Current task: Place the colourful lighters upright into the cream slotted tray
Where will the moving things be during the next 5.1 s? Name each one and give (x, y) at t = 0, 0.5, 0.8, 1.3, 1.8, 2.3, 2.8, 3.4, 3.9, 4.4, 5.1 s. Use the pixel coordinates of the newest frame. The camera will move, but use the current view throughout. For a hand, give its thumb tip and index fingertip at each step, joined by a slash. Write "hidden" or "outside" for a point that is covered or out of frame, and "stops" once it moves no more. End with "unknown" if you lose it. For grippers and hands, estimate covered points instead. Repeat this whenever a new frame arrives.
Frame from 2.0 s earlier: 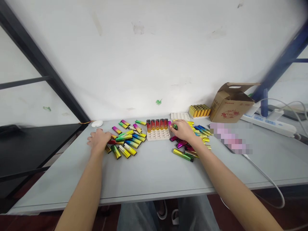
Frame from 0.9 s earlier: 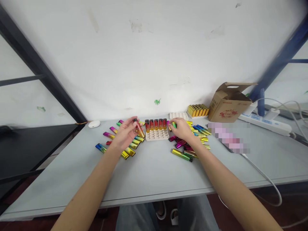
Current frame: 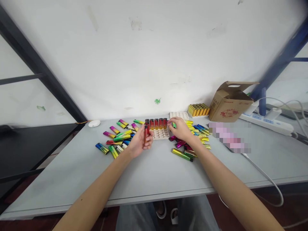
red and gold lighter: (146, 132) (146, 137) (147, 136) (149, 135) (154, 135) (159, 125) (154, 127) (152, 127) stops
left hand: (146, 124)/(152, 133) (147, 129)/(147, 135) (148, 130)/(149, 136) (150, 129)/(152, 132) (158, 134)/(160, 133) (154, 132)/(153, 130) (146, 132)/(146, 130) (147, 136)/(144, 125) (147, 136)/(144, 126) (147, 136)/(143, 126) (128, 128)/(125, 126)
right hand: (169, 125)/(167, 125) (168, 126)/(167, 125) (168, 126)/(167, 125) (170, 121)/(167, 117) (156, 131)/(154, 126) (161, 122)/(164, 119) (158, 128)/(157, 125) (156, 128)/(153, 125) (157, 127)/(154, 124) (157, 127)/(153, 123) (168, 123)/(167, 118)

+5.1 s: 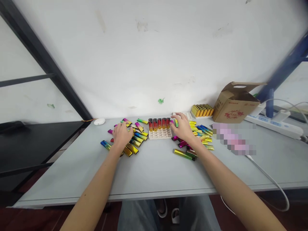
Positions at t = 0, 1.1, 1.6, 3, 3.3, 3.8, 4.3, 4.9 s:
red and gold lighter: (116, 140) (116, 140) (116, 140) (143, 124) (147, 129) (155, 133) (157, 136) (156, 133)
left hand: (132, 127)/(129, 124) (114, 141)/(115, 140) (112, 140)/(112, 138) (142, 114)/(148, 122) (146, 120)/(148, 129) (155, 127)/(156, 133) (157, 128)/(158, 136) (156, 127)/(159, 130)

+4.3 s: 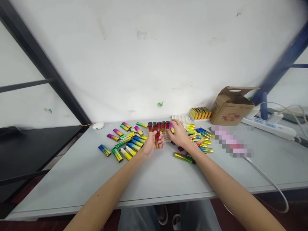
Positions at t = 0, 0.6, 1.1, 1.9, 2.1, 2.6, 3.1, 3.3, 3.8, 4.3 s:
red and gold lighter: (157, 139) (157, 136) (161, 136) (163, 127) (162, 128) (160, 129) stops
left hand: (157, 131)/(159, 139) (156, 131)/(160, 134) (167, 135)/(167, 136) (160, 133)/(159, 131) (154, 130)/(154, 129) (151, 131)/(153, 131) (151, 131)/(153, 132) (151, 131)/(153, 131) (150, 131)/(147, 122) (152, 135)/(147, 124)
right hand: (169, 130)/(168, 122) (169, 128)/(169, 121) (165, 129)/(162, 126) (167, 124)/(167, 122) (168, 125)/(167, 123) (164, 128)/(161, 126) (162, 128)/(159, 126) (164, 127)/(160, 125) (174, 123)/(172, 118) (181, 129)/(180, 124)

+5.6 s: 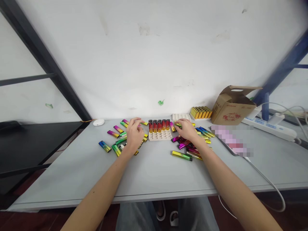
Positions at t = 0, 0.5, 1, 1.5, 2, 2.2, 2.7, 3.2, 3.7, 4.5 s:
red and gold lighter: (197, 142) (197, 142) (197, 142) (197, 142) hidden hidden hidden hidden (195, 143) (179, 121)
left hand: (138, 127)/(145, 123) (131, 125)/(135, 124) (141, 134)/(142, 128) (141, 133)/(141, 126) (142, 131)/(142, 127) (141, 130)/(140, 127) (140, 131)/(140, 127) (140, 130)/(140, 126) (136, 128)/(138, 126) (136, 127)/(138, 129)
right hand: (176, 125)/(174, 124) (175, 130)/(171, 122) (181, 123)/(181, 115) (194, 120)/(189, 118) (184, 139)/(181, 137) (183, 139)/(181, 137) (182, 131)/(181, 132) (196, 140)/(187, 136) (198, 145)/(192, 140) (182, 113)/(176, 120)

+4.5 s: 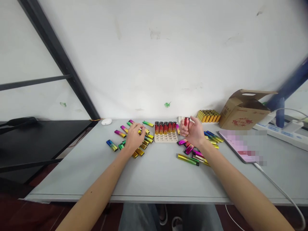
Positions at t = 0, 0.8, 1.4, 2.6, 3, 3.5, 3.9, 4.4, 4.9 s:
red and gold lighter: (187, 124) (166, 133) (160, 135) (165, 140) (166, 139) (169, 136) (174, 127) (171, 129) (170, 129)
left hand: (143, 128)/(145, 130) (173, 135)/(174, 136) (160, 127)/(164, 138) (165, 132)/(166, 140) (168, 131)/(168, 134) (175, 138)/(175, 140) (170, 135)/(169, 134) (166, 136)/(168, 136) (166, 138)/(168, 138)
right hand: (190, 116)/(184, 123) (171, 131)/(167, 127) (188, 117)/(184, 119) (192, 116)/(188, 119) (187, 117)/(182, 121) (170, 134)/(168, 131) (177, 126)/(179, 122) (175, 129)/(175, 126) (175, 130)/(171, 124)

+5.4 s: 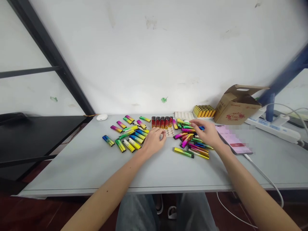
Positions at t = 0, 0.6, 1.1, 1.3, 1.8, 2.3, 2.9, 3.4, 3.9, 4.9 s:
red and gold lighter: (189, 137) (189, 137) (189, 137) (189, 137) (188, 137) (183, 110) (182, 119) (199, 110) (165, 128) (160, 131)
right hand: (193, 126)/(189, 124) (195, 137)/(188, 135) (191, 140)/(185, 137) (190, 139)/(185, 137) (187, 140)/(183, 139) (184, 107)/(180, 112) (176, 117)/(174, 116) (201, 104)/(194, 105) (167, 128)/(163, 122) (184, 115)/(183, 117)

